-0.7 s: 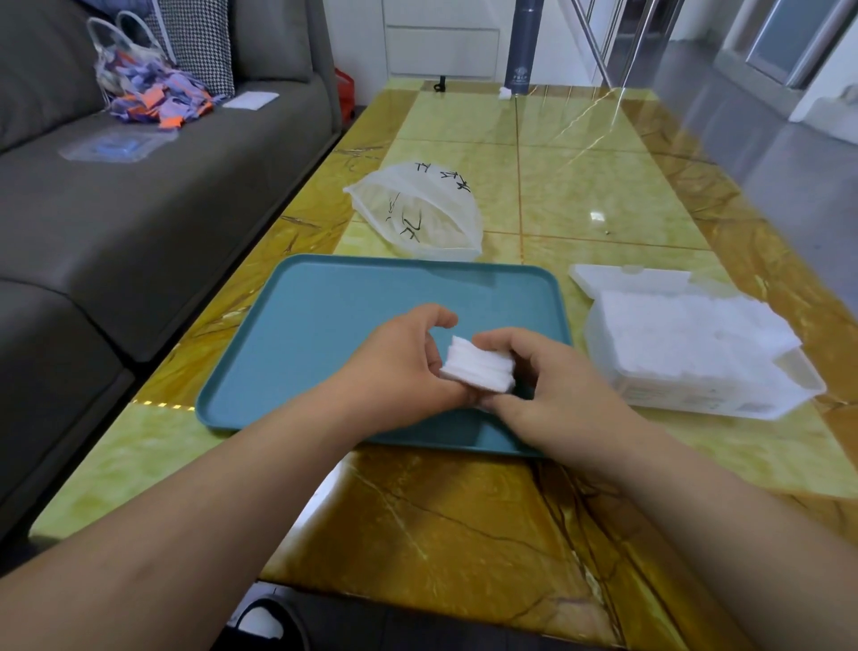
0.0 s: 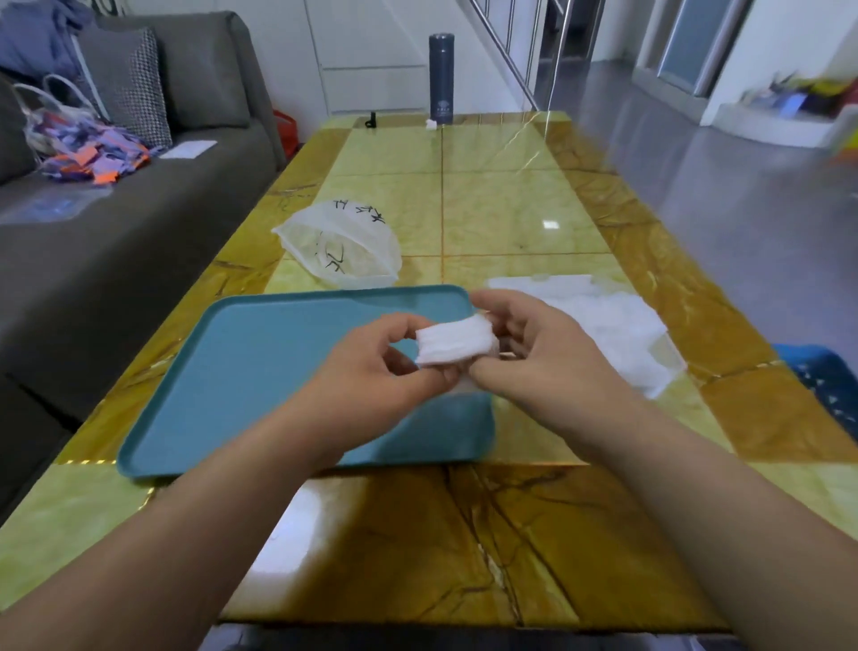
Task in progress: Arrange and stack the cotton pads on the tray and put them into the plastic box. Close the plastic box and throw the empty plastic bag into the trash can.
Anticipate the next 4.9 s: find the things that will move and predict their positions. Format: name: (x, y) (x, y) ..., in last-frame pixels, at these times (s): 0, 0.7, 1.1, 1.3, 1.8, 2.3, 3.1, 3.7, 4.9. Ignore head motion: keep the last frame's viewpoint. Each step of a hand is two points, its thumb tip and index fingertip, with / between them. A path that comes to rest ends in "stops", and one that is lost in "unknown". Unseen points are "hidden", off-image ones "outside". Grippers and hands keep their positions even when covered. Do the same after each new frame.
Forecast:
stack of white cotton pads: (456, 341) (698, 316) (671, 324) (660, 327) (628, 348) hidden hidden hidden hidden
translucent plastic box with hinged lid: (606, 333) (606, 333) (606, 333) (606, 333) (606, 333) (606, 333) (560, 331) (568, 335) (578, 316)
left hand: (460, 365)/(453, 342) (667, 359)/(672, 339) (636, 374)/(640, 353) (636, 378)/(642, 362) (614, 389)/(624, 371) (611, 374)/(625, 365) (505, 306)/(500, 271) (500, 357)/(515, 315) (412, 279)/(396, 246)
right hand: (475, 365)/(470, 294) (697, 318)/(697, 326) (650, 332)/(672, 345) (637, 340)/(668, 347) (644, 358)/(660, 354) (636, 333)/(640, 353) (614, 317)/(677, 249) (572, 363)/(560, 318) (415, 285)/(405, 273)

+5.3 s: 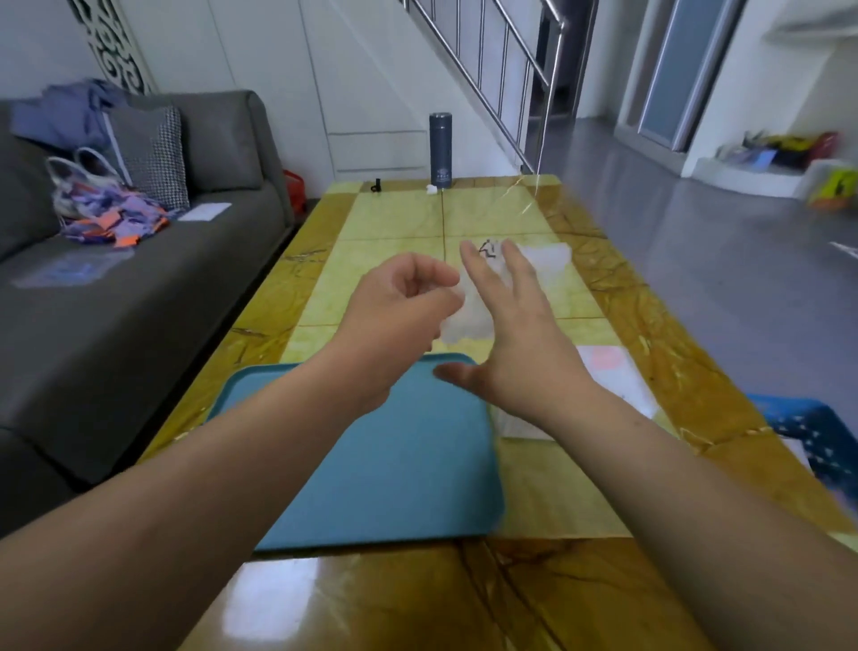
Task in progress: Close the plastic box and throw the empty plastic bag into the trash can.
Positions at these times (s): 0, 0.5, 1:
translucent plastic bag with black writing: (503, 285) outside outside
left hand: (450, 298)/(453, 284) outside outside
right hand: (439, 367)/(460, 247) outside outside

